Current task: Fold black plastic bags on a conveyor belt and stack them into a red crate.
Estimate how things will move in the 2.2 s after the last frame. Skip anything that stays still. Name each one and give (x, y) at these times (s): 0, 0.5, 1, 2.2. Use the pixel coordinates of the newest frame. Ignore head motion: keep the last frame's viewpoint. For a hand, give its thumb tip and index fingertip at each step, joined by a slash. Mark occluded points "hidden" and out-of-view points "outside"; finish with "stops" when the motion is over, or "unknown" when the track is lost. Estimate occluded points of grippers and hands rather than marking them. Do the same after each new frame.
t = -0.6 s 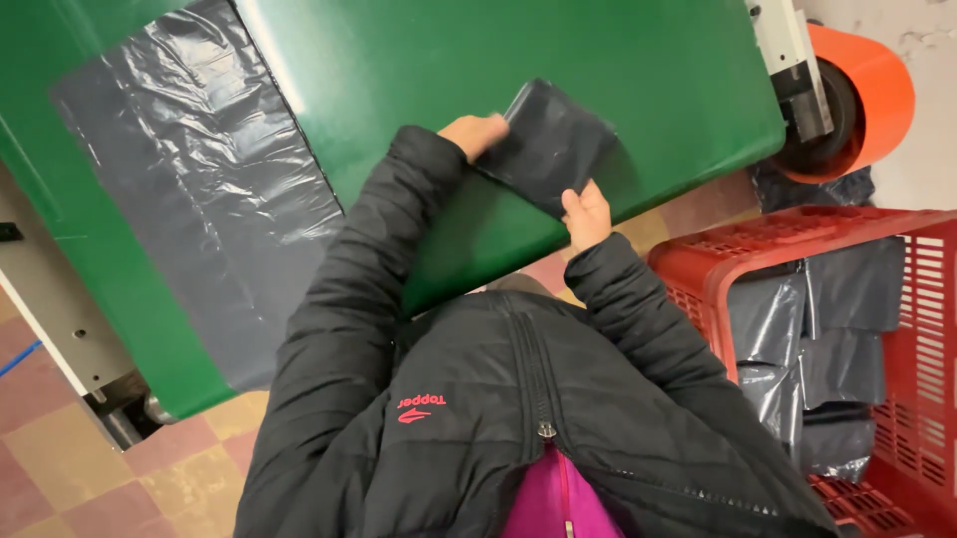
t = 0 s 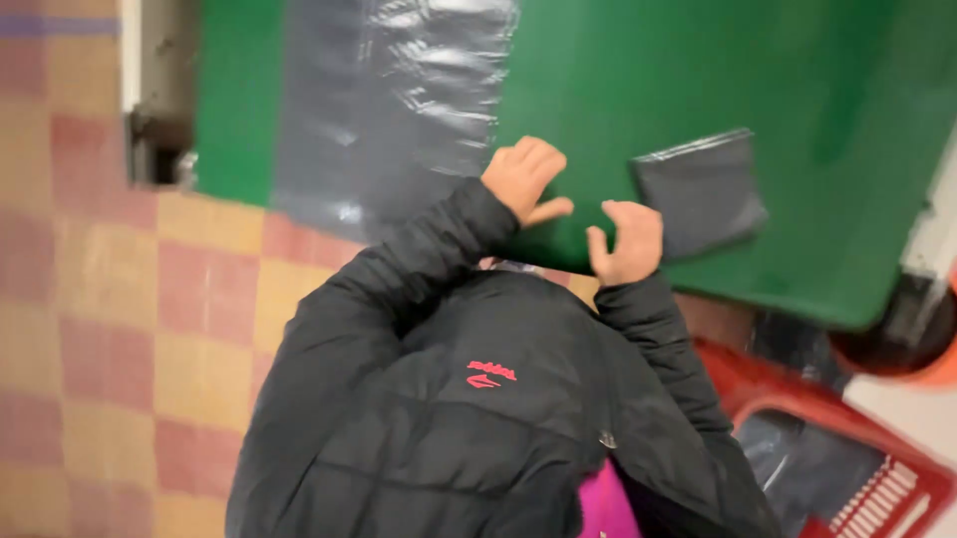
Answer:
large black plastic bag: (392, 97) (371, 82) (318, 60) outside
left hand: (563, 205)/(554, 163) (285, 194)/(243, 178) (227, 155)/(226, 156) outside
right hand: (602, 227)/(621, 205) (431, 247)/(409, 208) (420, 226)/(406, 192) outside

